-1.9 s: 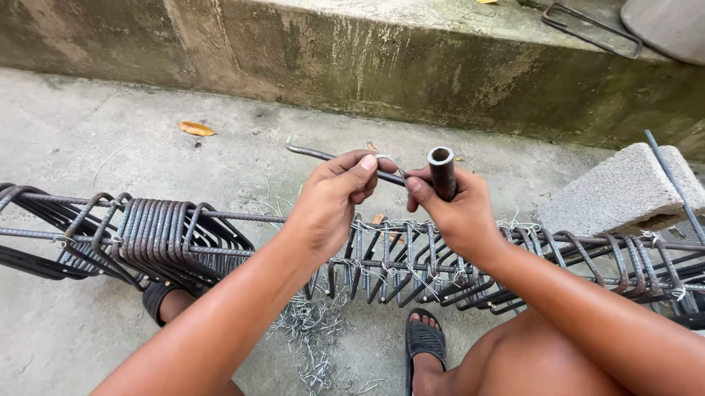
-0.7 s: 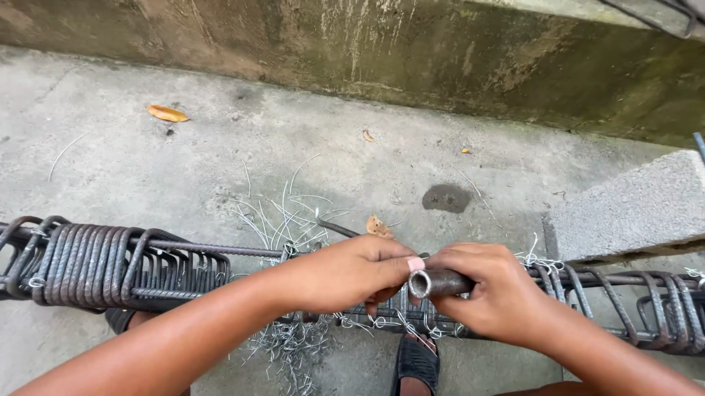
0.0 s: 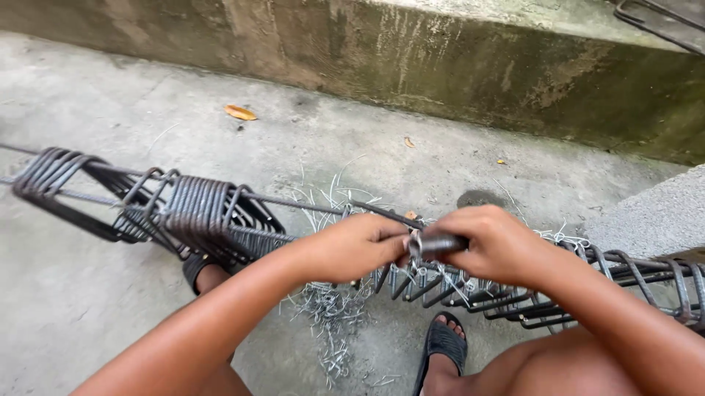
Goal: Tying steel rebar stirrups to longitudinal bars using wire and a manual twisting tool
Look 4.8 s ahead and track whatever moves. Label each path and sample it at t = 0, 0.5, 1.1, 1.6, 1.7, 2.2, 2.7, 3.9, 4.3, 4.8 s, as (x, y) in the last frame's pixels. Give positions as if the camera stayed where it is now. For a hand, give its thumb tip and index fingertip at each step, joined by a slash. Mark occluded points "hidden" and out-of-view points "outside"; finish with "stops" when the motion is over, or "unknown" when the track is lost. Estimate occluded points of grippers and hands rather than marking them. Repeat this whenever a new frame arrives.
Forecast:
T-handle steel hook twisting tool: (430, 243) (439, 196) (423, 194) (389, 153) (394, 142) (470, 181) (405, 204) (385, 220) (384, 225) (400, 212)
piece of thin tie wire: (412, 236) (331, 255) hidden hidden hidden (310, 237) (367, 212) (362, 228) (359, 236) (380, 226)
left hand: (405, 241)/(400, 267) (320, 253)/(312, 256) (294, 258)/(289, 246) (280, 268)/(279, 264) (285, 271)/(283, 260) (304, 230)/(313, 237) (346, 202)/(361, 217) (359, 201)/(375, 214) (359, 211)/(374, 224) (368, 211)/(384, 217)
right hand: (440, 255)/(430, 241) (439, 213)/(441, 209) (424, 210)/(425, 198) (391, 164)/(390, 164) (390, 160)/(392, 156) (453, 202)/(450, 190) (388, 230)/(383, 215) (374, 245)/(381, 256) (375, 246)/(384, 250) (391, 238)/(389, 237)

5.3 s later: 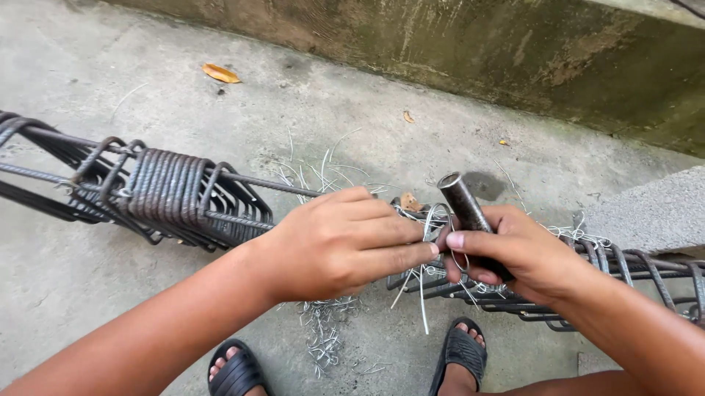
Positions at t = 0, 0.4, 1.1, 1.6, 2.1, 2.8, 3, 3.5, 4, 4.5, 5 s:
T-handle steel hook twisting tool: (468, 218) (479, 216) (544, 252) (579, 353) outside (517, 282) (483, 311) (459, 208) (413, 356) (483, 309) (514, 251)
piece of thin tie wire: (434, 236) (442, 233) (311, 226) (308, 219) (324, 200) (320, 205) (322, 206) (328, 213) (336, 225) stops
left hand: (403, 256)/(432, 246) (424, 254)/(436, 244) (308, 209)/(313, 202) (303, 221)/(309, 214) (324, 212)/(328, 213) (320, 216)/(325, 217) (321, 215)/(324, 213) (321, 216)/(324, 214) (329, 224)/(329, 225) (332, 221)/(331, 215) (330, 220)/(326, 216)
right hand: (456, 240)/(442, 248) (466, 236)/(456, 246) (522, 285)/(524, 287) (567, 375)/(548, 353) outside/(527, 385) (489, 288)/(489, 282) (479, 317)/(463, 291) (454, 214)/(450, 199) (406, 347)/(407, 327) (499, 292)/(463, 256) (527, 256)/(500, 216)

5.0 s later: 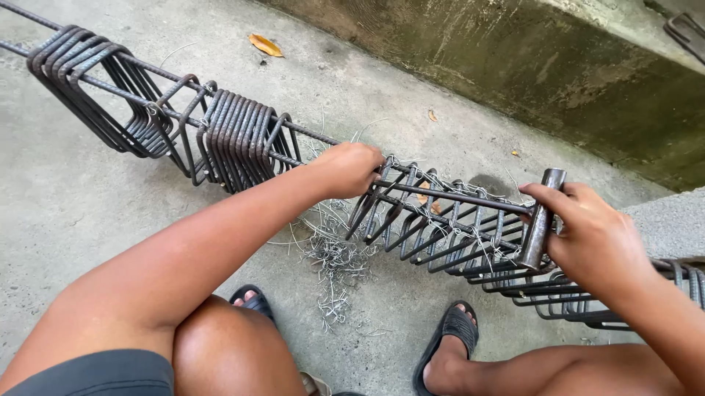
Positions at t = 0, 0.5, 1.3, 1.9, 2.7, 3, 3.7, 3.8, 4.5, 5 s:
T-handle steel hook twisting tool: (534, 217) (526, 230) (484, 59) (430, 85) (361, 87) (380, 88) (380, 76) (381, 76) (374, 92) (272, 76)
left hand: (373, 178)/(368, 175) (371, 175)/(368, 170) (370, 177)/(369, 172) (372, 181)/(370, 177) (372, 196)/(370, 179) (347, 213)/(355, 155) (354, 213)/(386, 147) (362, 218)/(387, 150) (365, 215)/(392, 148) (374, 210)/(372, 191)
right hand: (545, 222)/(527, 186) (529, 225)/(532, 175) (505, 66)/(498, 44) (424, 24)/(435, 48) (334, 33)/(335, 48) (358, 27)/(360, 36) (369, 33)/(369, 47) (369, 36)/(368, 45) (366, 24)/(349, 54) (247, 76)/(248, 92)

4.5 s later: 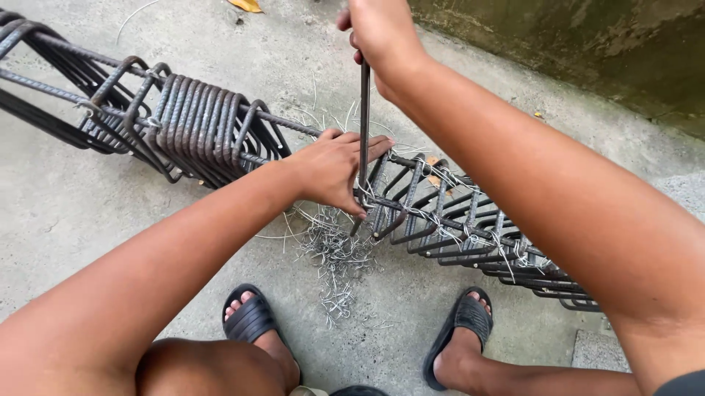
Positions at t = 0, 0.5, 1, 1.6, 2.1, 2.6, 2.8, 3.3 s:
T-handle steel hook twisting tool: (365, 75) (222, 66) (177, 154) (292, 231) (326, 276) (411, 298) (459, 317) (557, 193)
piece of thin tie wire: (365, 197) (371, 202) (372, 206) (373, 209) (366, 203) (366, 201) (369, 205) (363, 200)
left hand: (361, 223)/(391, 140) (371, 218)/(369, 190) (318, 373)/(309, 330) (364, 181)/(377, 146) (379, 170)/(386, 147) (377, 171)/(387, 150) (379, 171)/(386, 150) (384, 169)/(390, 148)
right hand: outside/(329, 24) (182, 71)/(195, 89) (152, 177)/(184, 180) (211, 263)/(228, 255) (296, 342)/(310, 334) (423, 352)/(403, 328) (465, 340)/(446, 311) (554, 200)/(553, 178)

